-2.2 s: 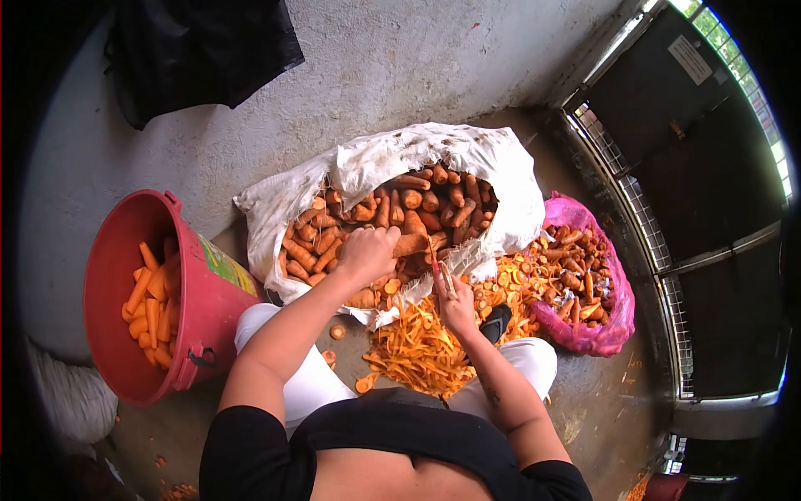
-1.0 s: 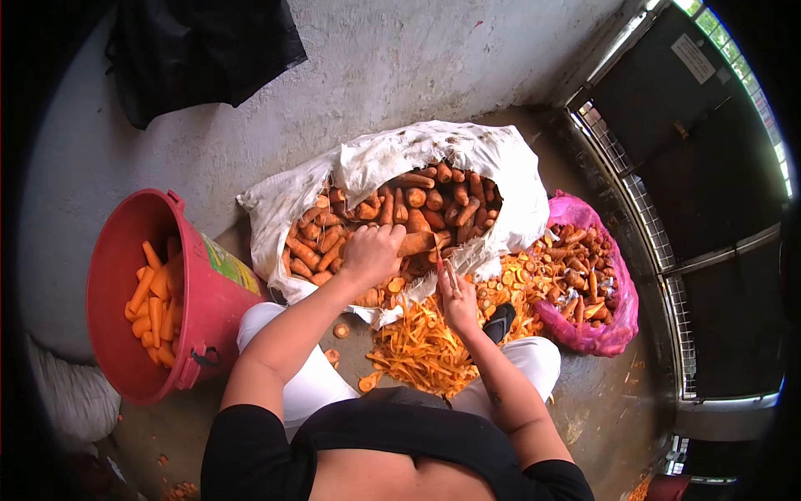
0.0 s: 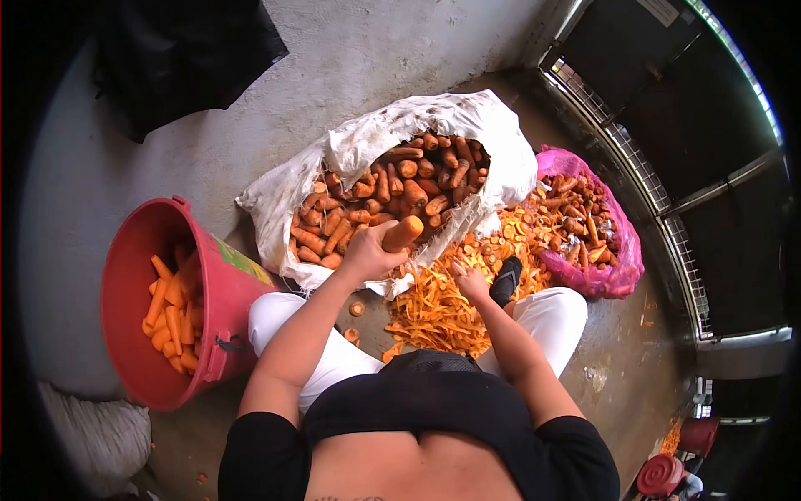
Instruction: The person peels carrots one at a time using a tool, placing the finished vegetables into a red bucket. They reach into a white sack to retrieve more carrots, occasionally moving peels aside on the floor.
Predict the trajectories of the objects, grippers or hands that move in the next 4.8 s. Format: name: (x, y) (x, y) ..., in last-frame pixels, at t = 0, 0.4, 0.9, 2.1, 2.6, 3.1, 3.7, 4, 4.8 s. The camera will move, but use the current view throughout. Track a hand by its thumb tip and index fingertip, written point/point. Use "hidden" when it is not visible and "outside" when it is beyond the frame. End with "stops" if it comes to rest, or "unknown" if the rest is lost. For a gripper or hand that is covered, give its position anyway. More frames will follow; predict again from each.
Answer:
large carrot: (399, 235) (381, 228) (363, 237) (405, 243) (406, 243) (408, 249) (411, 263) (402, 257) (406, 256)
red-handled knife: (444, 252) (448, 268) (451, 287) stops
metal vegetable peeler: hidden hidden hidden (422, 249) (416, 263) (418, 257) (464, 220) (429, 251) (420, 260)
left hand: (409, 251)/(403, 237) (398, 241)/(390, 231) (351, 214)/(376, 219) (398, 223)/(415, 227) (401, 226)/(410, 234) (404, 229)/(419, 239) (406, 245)/(421, 260) (398, 234)/(413, 242) (399, 232)/(413, 238)
right hand: (452, 269)/(463, 281) (466, 263)/(472, 272) (472, 240)/(471, 240) (422, 211)/(439, 226) (415, 226)/(437, 239) (419, 220)/(433, 233) (470, 188)/(483, 206) (425, 218)/(432, 227) (421, 224)/(433, 239)

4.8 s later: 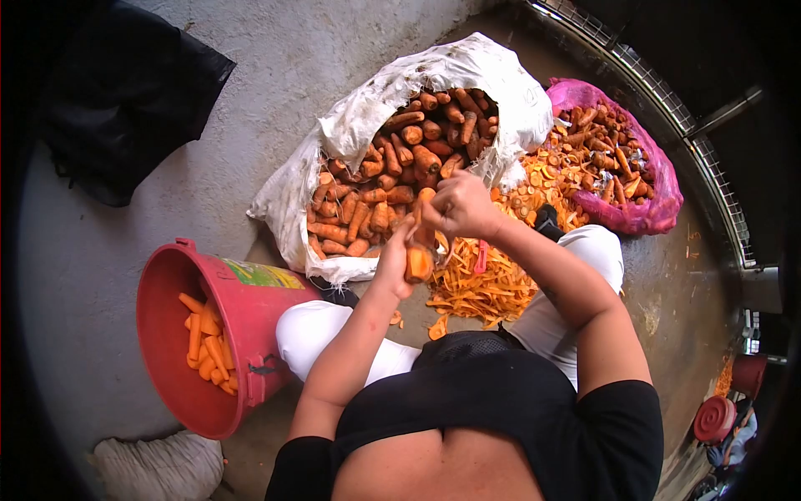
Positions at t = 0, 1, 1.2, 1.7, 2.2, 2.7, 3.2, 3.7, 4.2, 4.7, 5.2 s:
large carrot: (421, 239) (418, 238) (419, 239) (423, 239) (431, 252) (419, 237) (423, 237) (434, 253) (419, 242) (423, 240) (429, 256)
metal vegetable peeler: (434, 244) (440, 235) (433, 249) (437, 238) (478, 180) (434, 253) (435, 258) (466, 197) (441, 245) (435, 256) (456, 207)
left hand: (407, 215)/(425, 218) (408, 212)/(425, 215) (406, 213)/(425, 214) (409, 215)/(429, 217) (418, 237)/(446, 241) (405, 214)/(427, 216) (415, 218)/(434, 219) (422, 234)/(444, 241) (410, 218)/(429, 219) (414, 216)/(434, 219) (419, 236)/(442, 245)
right hand: (426, 203)/(444, 216) (432, 194)/(444, 203) (426, 209)/(443, 221) (431, 198)/(445, 211) (486, 141)/(501, 160) (428, 212)/(449, 225) (431, 215)/(449, 228) (466, 156)/(476, 176) (435, 202)/(452, 215) (429, 215)/(448, 226) (455, 169)/(471, 191)

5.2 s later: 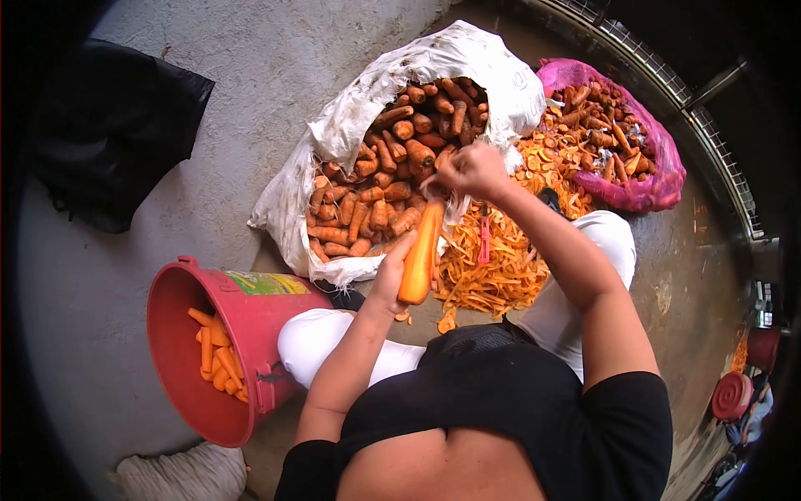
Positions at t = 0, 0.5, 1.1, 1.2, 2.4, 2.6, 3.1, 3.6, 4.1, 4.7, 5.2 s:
large carrot: (422, 253) (412, 239) (425, 244) (425, 251) (416, 239) (417, 241) (426, 257) (407, 237) (417, 240) (421, 251) (407, 235)
metal vegetable peeler: (447, 200) (432, 236) (439, 236) (442, 219) (427, 257) (428, 262) (461, 185) (422, 248) (427, 250) (467, 167) (424, 256)
left hand: (409, 233)/(435, 240) (399, 215)/(419, 216) (408, 219)/(433, 222) (412, 223)/(436, 228) (403, 219)/(426, 219) (406, 223)/(427, 223) (414, 238)/(438, 245) (393, 218)/(413, 219) (404, 222)/(425, 225) (408, 233)/(437, 242) (396, 219)/(416, 220)
right hand: (442, 161)/(460, 182) (423, 191)/(438, 205) (430, 197)/(449, 209) (437, 179)/(453, 192) (422, 219)/(442, 228) (420, 222)/(440, 231) (461, 145)/(479, 160) (418, 209)/(437, 220) (422, 209)/(440, 222) (471, 124)/(478, 144) (420, 216)/(436, 226)

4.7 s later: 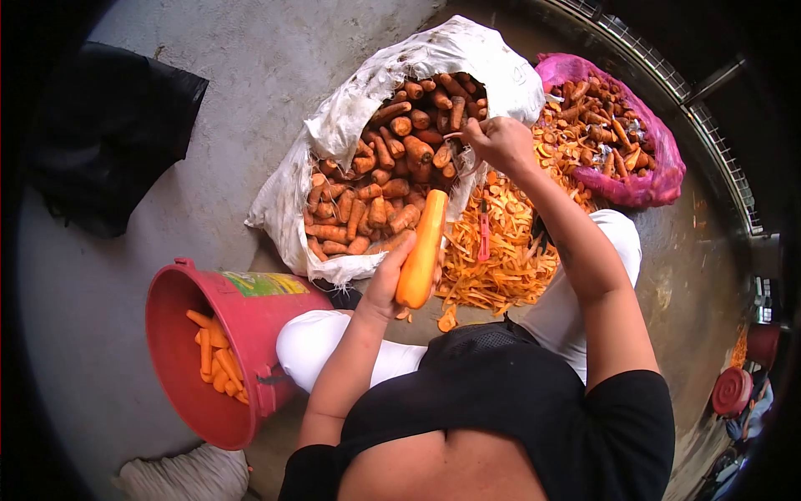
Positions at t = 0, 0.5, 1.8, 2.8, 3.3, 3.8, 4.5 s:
large carrot: (422, 250) (407, 234) (410, 237) (413, 240) (412, 239) (421, 250) (414, 237)
metal vegetable peeler: (467, 164) (425, 256) (422, 259) (455, 171) (423, 255) (450, 192) (424, 256)
left hand: (408, 232)/(438, 241) (395, 217)/(416, 218) (401, 219)/(424, 220) (396, 221)/(428, 227) (399, 219)/(422, 220) (406, 231)/(444, 237) (400, 218)/(421, 221)
right hand: (471, 120)/(478, 140) (420, 215)/(437, 225) (414, 219)/(433, 230) (455, 133)/(469, 154) (416, 214)/(439, 224) (450, 161)/(469, 175) (419, 216)/(443, 225)

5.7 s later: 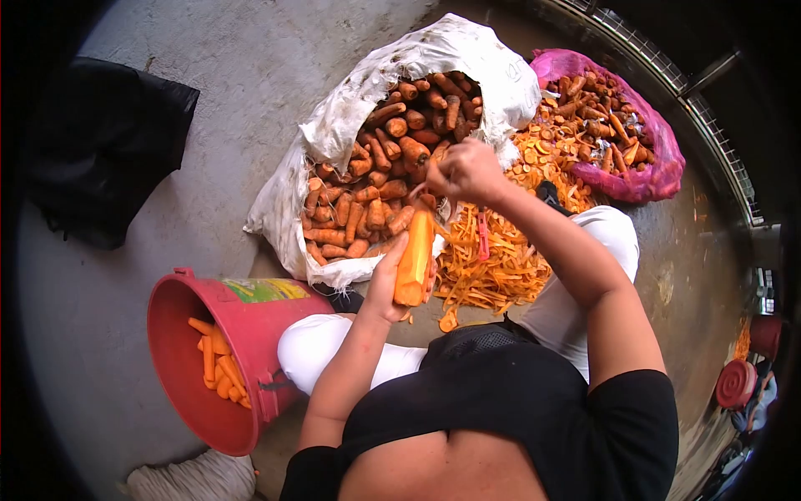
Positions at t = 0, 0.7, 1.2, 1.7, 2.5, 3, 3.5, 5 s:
large carrot: (416, 254) (406, 241) (416, 250) (410, 239) (414, 238) (410, 241) (410, 246) (414, 247)
metal vegetable peeler: (437, 208) (414, 270) (454, 178) (422, 268) (436, 198) (419, 270) (462, 151) (429, 237)
left hand: (399, 234)/(430, 243) (391, 226)/(414, 225) (401, 232)/(442, 236) (392, 222)/(421, 224) (398, 218)/(424, 222) (392, 227)/(419, 223) (394, 230)/(422, 236) (397, 226)/(421, 232)
right hand: (430, 166)/(449, 183) (405, 234)/(432, 240) (452, 140)/(475, 158) (415, 227)/(440, 237) (429, 154)/(438, 173) (410, 229)/(436, 237) (466, 110)/(481, 142) (420, 196)/(442, 212)

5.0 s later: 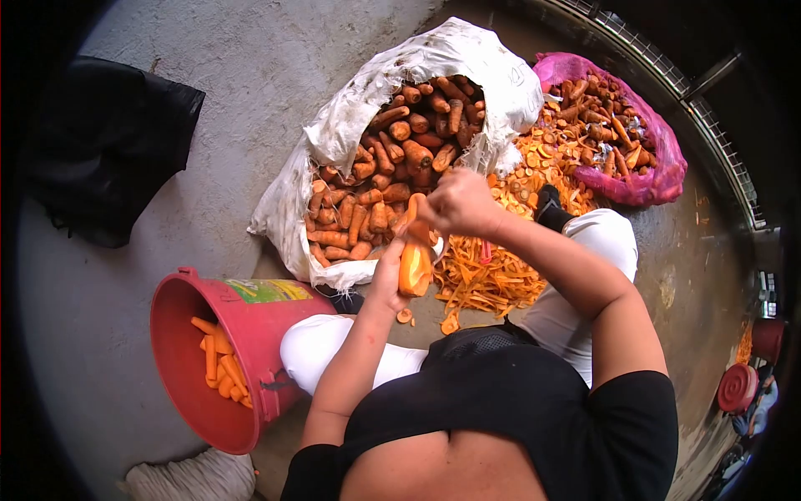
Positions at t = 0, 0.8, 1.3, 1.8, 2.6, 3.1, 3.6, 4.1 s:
large carrot: (416, 249) (411, 247) (409, 244) (413, 244) (411, 241) (416, 253) (416, 249) (402, 240)
metal vegetable peeler: (431, 239) (441, 204) (435, 230) (418, 272) (419, 267) (453, 191) (420, 265) hidden
left hand: (399, 229)/(423, 235) (390, 223)/(418, 224) (392, 224)/(413, 223) (397, 230)/(420, 226) (392, 229)/(414, 224) (397, 238)/(423, 239) (399, 233)/(420, 233) (385, 226)/(405, 227)
right hand: (421, 199)/(443, 215) (434, 164)/(446, 187) (423, 196)/(442, 207) (409, 236)/(431, 244) (411, 227)/(430, 236) (449, 146)/(473, 169) (412, 228)/(435, 236) (494, 122)/(487, 134)

